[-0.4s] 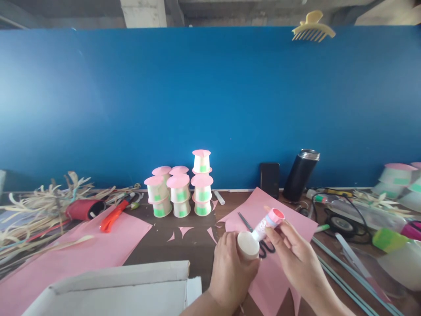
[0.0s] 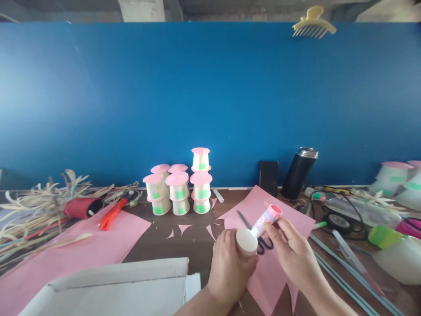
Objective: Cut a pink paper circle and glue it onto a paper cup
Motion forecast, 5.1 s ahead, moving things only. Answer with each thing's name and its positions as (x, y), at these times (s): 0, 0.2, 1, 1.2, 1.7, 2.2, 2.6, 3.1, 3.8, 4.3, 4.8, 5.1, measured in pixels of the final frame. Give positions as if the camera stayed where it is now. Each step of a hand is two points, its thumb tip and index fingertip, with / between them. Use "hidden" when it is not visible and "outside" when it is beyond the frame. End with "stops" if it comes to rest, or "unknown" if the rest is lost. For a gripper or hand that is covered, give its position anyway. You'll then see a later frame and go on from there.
pink and white glue stick: (266, 221) (271, 217) (263, 223) (264, 223) (262, 219) (267, 219) (265, 221) (267, 222) (264, 221) (262, 221) (274, 217) (267, 220)
left hand: (248, 254)/(242, 235) (248, 254)/(241, 236) (251, 257)/(241, 237) (249, 255)/(240, 235) (251, 258)/(245, 236) (247, 258)/(246, 233) (259, 265)/(242, 232) (251, 255)/(241, 231) (263, 267)/(234, 226) (251, 253)/(242, 239) (249, 252)/(241, 225) (247, 253)/(244, 227)
right hand: (266, 223)/(266, 228) (271, 221)/(269, 226) (261, 227)/(261, 228) (261, 227)/(262, 230) (261, 224)/(259, 226) (268, 224)/(262, 225) (262, 228)/(258, 221) (262, 225)/(262, 228) (261, 227)/(260, 222) (261, 229)/(258, 221) (273, 221)/(264, 214) (267, 225)/(261, 221)

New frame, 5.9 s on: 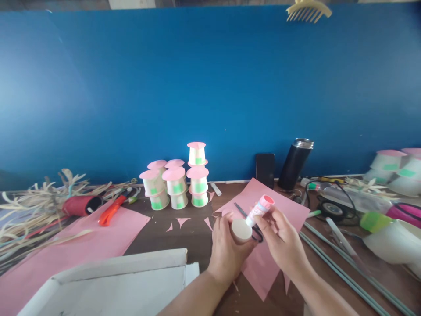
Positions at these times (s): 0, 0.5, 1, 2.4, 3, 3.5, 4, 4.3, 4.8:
white paper cup: (241, 232) (249, 236) (246, 232) (249, 233) (248, 232) (247, 234) (247, 232) stops
pink and white glue stick: (259, 211) (262, 210) (264, 209) (258, 209) (255, 208) (248, 210) (252, 210) (247, 213) (246, 215)
left hand: (252, 240)/(235, 216) (256, 247)/(248, 225) (254, 243)/(241, 218) (256, 247)/(248, 224) (256, 244)/(248, 227) (257, 244)/(249, 232) stops
right hand: (257, 215)/(256, 211) (259, 216)/(259, 210) (261, 214)/(261, 210) (256, 216)/(251, 205) (254, 217)/(250, 209) (249, 216)/(246, 221) (252, 218)/(248, 208) (248, 221)/(243, 217) (246, 224)/(241, 219)

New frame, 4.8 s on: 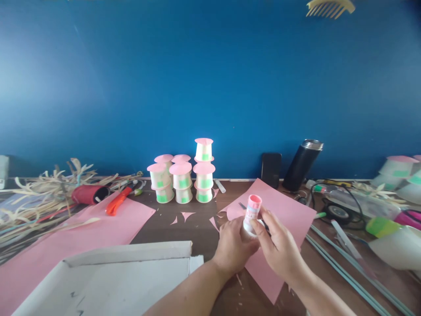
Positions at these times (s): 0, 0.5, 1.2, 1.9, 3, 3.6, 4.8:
pink and white glue stick: (252, 212) (253, 214) (257, 215) (266, 211) (259, 212) (262, 210) (277, 202)
right hand: (253, 221)/(248, 216) (256, 222)/(249, 213) (261, 221)/(254, 210) (266, 219)/(258, 206) (260, 219)/(257, 210) (259, 216)/(260, 210) (271, 209)/(272, 203)

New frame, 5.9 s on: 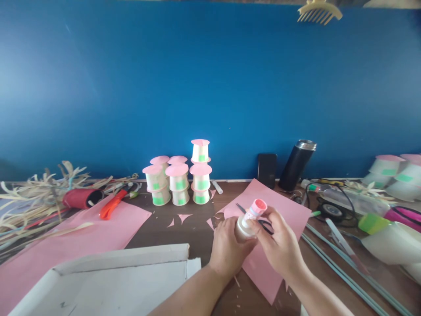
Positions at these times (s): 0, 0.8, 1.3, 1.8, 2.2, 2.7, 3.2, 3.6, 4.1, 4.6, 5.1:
pink and white glue stick: (253, 214) (252, 211) (252, 209) (255, 209) (248, 213) (262, 208) (255, 212) (251, 215) (262, 209) (253, 214) (256, 214)
right hand: (252, 219)/(253, 211) (251, 217)/(251, 209) (250, 214)/(252, 208) (252, 214)/(255, 209) (247, 218)/(247, 213) (258, 213)/(258, 210) (255, 216)/(253, 216) (251, 220)/(249, 214) (259, 215)/(260, 213) (252, 220)/(253, 214) (254, 220)/(255, 217)

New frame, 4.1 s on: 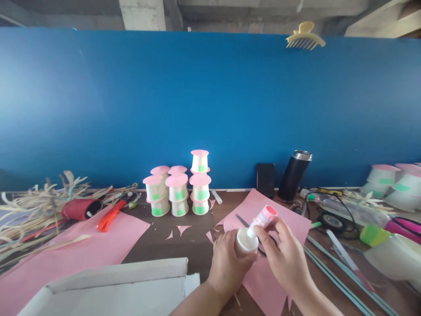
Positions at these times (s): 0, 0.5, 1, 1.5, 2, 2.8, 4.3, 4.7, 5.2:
pink and white glue stick: (262, 221) (253, 226) (256, 227) (250, 226) (277, 220) (271, 223) (264, 232) (318, 217) (329, 243)
left hand: (253, 254)/(246, 238) (252, 254)/(246, 237) (254, 255)/(246, 237) (252, 250)/(246, 238) (253, 255)/(245, 238) (252, 251)/(243, 237) (246, 249)/(240, 239) (248, 246)/(239, 234) (250, 248)/(239, 234)
right hand: (258, 227)/(260, 225) (252, 232)/(253, 226) (254, 232)/(255, 229) (250, 232)/(250, 226) (270, 223)/(272, 221) (265, 225)/(269, 226) (256, 239)/(258, 234) (315, 208)/(308, 218) (316, 232)/(325, 244)

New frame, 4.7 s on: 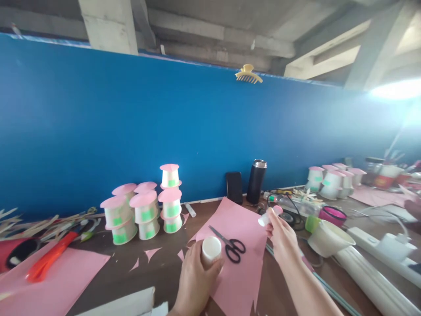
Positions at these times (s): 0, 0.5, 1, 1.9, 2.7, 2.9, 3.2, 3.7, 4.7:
white paper cup: (211, 252) (212, 252) (212, 252) (184, 226) (183, 232) (184, 232) (185, 233) (190, 234) (192, 237)
pink and white glue stick: (270, 216) (282, 237) (280, 241) (271, 238) stops
black-handled scissors: (226, 241) (226, 241) (226, 241) (226, 241) (221, 236) (224, 226) (219, 225) stops
left hand: (217, 256)/(209, 246) (219, 258)/(210, 245) (220, 259)/(210, 247) (193, 226)/(179, 216) (191, 232)/(181, 227) (191, 233)/(182, 225) (191, 233)/(182, 228) (196, 237)/(186, 231) (197, 238)/(188, 231)
right hand: (268, 209)/(265, 218) (274, 229)/(281, 238) (270, 231)/(276, 237) (236, 227)/(234, 232) (228, 239)/(224, 243) (226, 235)/(223, 230) (217, 232)/(219, 234) (214, 232)/(216, 240) (217, 237)/(218, 244)

